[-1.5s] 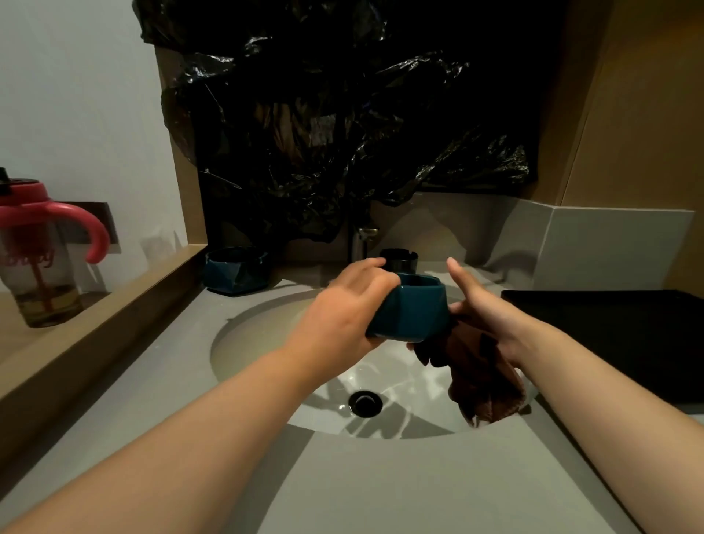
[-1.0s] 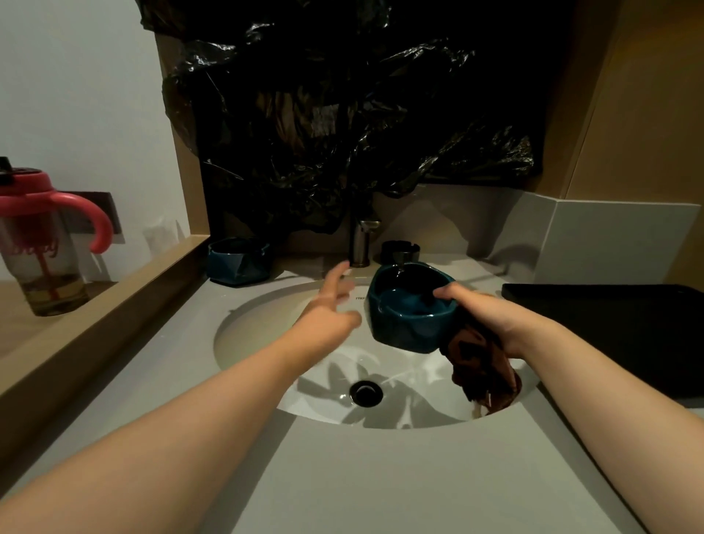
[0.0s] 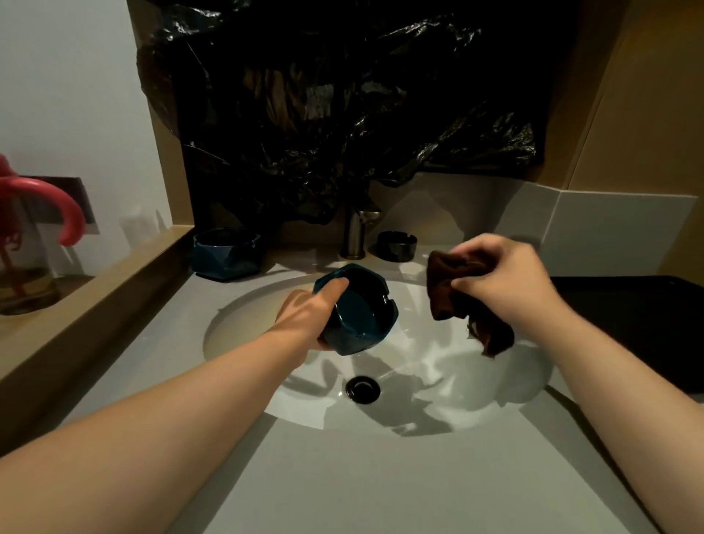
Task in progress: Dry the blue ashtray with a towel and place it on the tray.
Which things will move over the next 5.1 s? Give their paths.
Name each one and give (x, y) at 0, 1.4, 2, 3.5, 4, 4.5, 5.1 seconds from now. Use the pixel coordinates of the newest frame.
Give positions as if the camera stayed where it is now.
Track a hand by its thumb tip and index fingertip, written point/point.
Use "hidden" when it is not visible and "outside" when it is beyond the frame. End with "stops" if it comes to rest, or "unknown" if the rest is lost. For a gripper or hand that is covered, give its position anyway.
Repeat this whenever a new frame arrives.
blue faceted ashtray: (356, 309) (378, 326) (381, 329) (378, 320) (381, 306) (382, 305) (383, 316)
brown towel: (462, 295) (424, 358) (433, 363) (412, 352) (421, 353) (397, 339) (412, 354)
left hand: (347, 276)/(338, 296) (375, 289)/(363, 317) (380, 289)/(368, 320) (372, 278)/(366, 310) (370, 268)/(371, 295) (371, 270)/(372, 296) (374, 275)/(371, 307)
right hand: (450, 281)/(446, 255) (404, 326)/(390, 320) (413, 321)/(403, 317) (401, 301)/(399, 303) (390, 317)/(379, 317) (381, 306)/(369, 303) (402, 302)/(390, 301)

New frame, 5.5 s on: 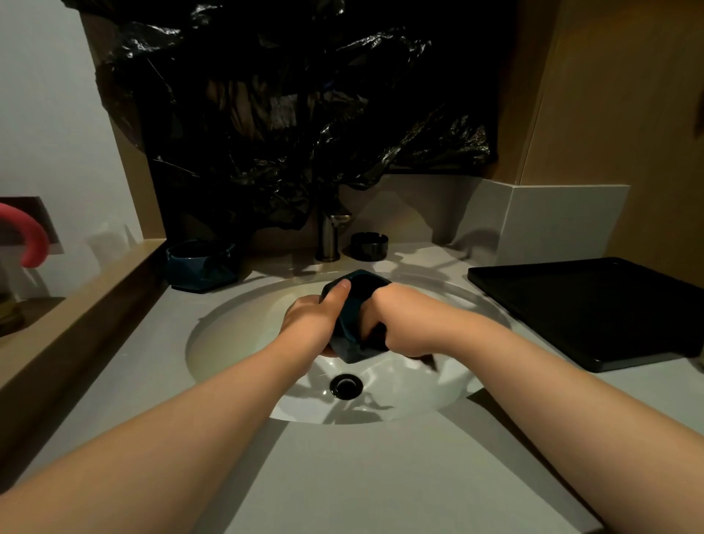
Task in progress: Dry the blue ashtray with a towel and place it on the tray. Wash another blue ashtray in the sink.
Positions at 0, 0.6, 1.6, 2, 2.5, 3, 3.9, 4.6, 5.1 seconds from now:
blue faceted ashtray: (356, 316) (360, 323) (422, 309) (502, 305) (562, 275) (564, 272) (555, 272) (536, 268) (536, 268)
brown towel: (425, 358) (415, 367) (563, 342) (553, 390) stops
left hand: (340, 275)/(341, 308) (352, 286)/(339, 316) (390, 272)/(380, 296) (463, 268)/(451, 291) (509, 238)/(512, 264) (525, 307)/(507, 286) (510, 299)/(496, 278) (200, 281)/(179, 279) unknown
right hand: (383, 330)/(361, 344) (396, 334)/(380, 343) (599, 336)/(554, 321) (592, 319)/(563, 283) (582, 271)/(572, 275) (573, 264)/(579, 276) (563, 254)/(582, 262) (320, 298)/(328, 279) (324, 305)/(323, 292)

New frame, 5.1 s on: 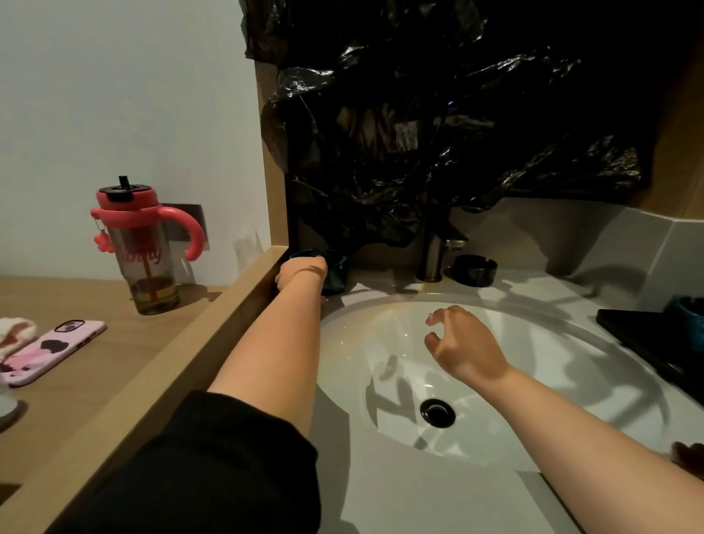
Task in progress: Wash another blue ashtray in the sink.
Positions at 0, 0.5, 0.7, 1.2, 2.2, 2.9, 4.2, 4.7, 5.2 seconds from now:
blue faceted ashtray: (324, 275) (331, 276) (348, 281) (442, 321) (448, 306) (450, 310) (452, 321) stops
right hand: (429, 327)/(428, 313) (426, 331)/(423, 326) (432, 323)/(431, 333) (462, 306)/(461, 318) (470, 212)/(475, 202) (466, 196)/(465, 196) (463, 308)/(460, 320) (466, 312)/(471, 306) (477, 329)/(470, 298)

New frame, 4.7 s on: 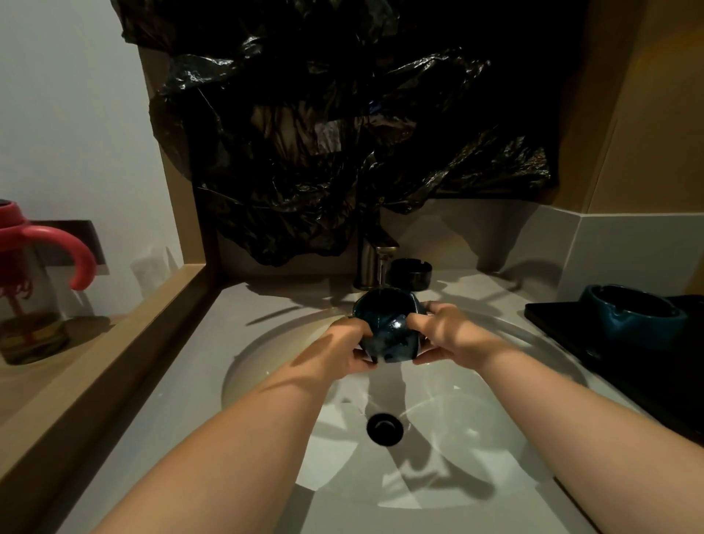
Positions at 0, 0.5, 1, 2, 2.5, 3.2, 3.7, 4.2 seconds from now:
blue faceted ashtray: (388, 325) (392, 327) (382, 335) (370, 331) (375, 332) (369, 330) (375, 321) (379, 329)
left hand: (369, 338)/(370, 329) (374, 344)/(374, 311) (372, 307)/(368, 315) (362, 298)/(345, 317) (370, 295)/(355, 317) (361, 296)/(347, 318) (362, 293)/(350, 311) (369, 297)/(366, 317)
right hand: (404, 321)/(409, 313) (416, 337)/(408, 305) (402, 312)/(397, 322) (424, 307)/(409, 308) (396, 348)/(375, 350) (375, 353)/(372, 358) (388, 361)/(359, 335) (379, 354)/(353, 314)

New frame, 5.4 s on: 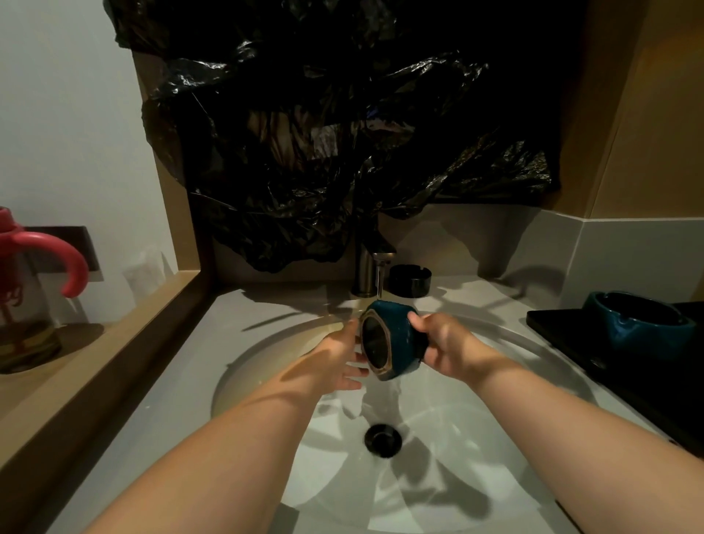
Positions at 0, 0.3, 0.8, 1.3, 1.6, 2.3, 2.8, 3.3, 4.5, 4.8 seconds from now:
blue faceted ashtray: (393, 339) (379, 324) (369, 332) (392, 330) (404, 332) (383, 326) (380, 330) (379, 340) (383, 326) (388, 319)
left hand: (358, 317)/(365, 343) (356, 301)/(373, 320) (346, 314)/(358, 338) (374, 310)/(373, 321) (386, 319)/(377, 314) (382, 336)/(363, 310) (384, 349)/(363, 315) (374, 355)/(359, 308) (372, 320)/(373, 325) (366, 298)/(365, 307)
right hand: (405, 319)/(395, 322) (406, 308)/(393, 304) (387, 303)/(369, 316) (393, 310)/(391, 325) (404, 320)/(399, 321) (383, 314)/(384, 306) (385, 324)/(392, 299) (373, 334)/(374, 297) (391, 292)/(392, 304) (400, 299)/(393, 315)

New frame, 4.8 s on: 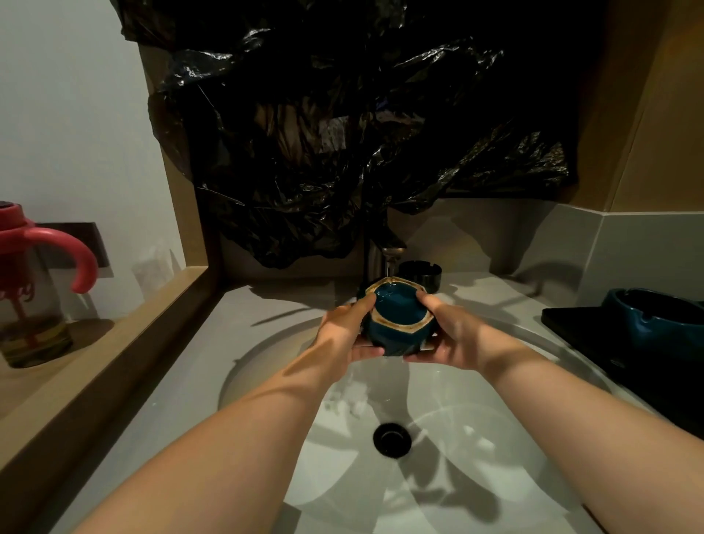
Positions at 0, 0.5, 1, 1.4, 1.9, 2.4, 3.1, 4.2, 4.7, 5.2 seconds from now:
blue faceted ashtray: (397, 316) (378, 324) (370, 313) (375, 310) (395, 317) (379, 328) (389, 342) (398, 327) (388, 318) (427, 358)
left hand: (375, 295)/(374, 305) (352, 283)/(365, 312) (335, 288)/(356, 313) (346, 298)/(360, 322) (355, 292)/(374, 314) (362, 314)/(367, 325) (371, 305)/(373, 327) (389, 319)/(381, 320) (387, 324)/(366, 299) (407, 383)/(415, 327)
right hand: (410, 296)/(402, 313) (380, 288)/(386, 285) (374, 299)/(384, 306) (381, 297)/(399, 289) (405, 334)/(412, 300) (412, 333)/(389, 305) (408, 331)/(401, 340) (434, 257)/(435, 250) (431, 252)/(412, 204) (452, 380)/(429, 340)

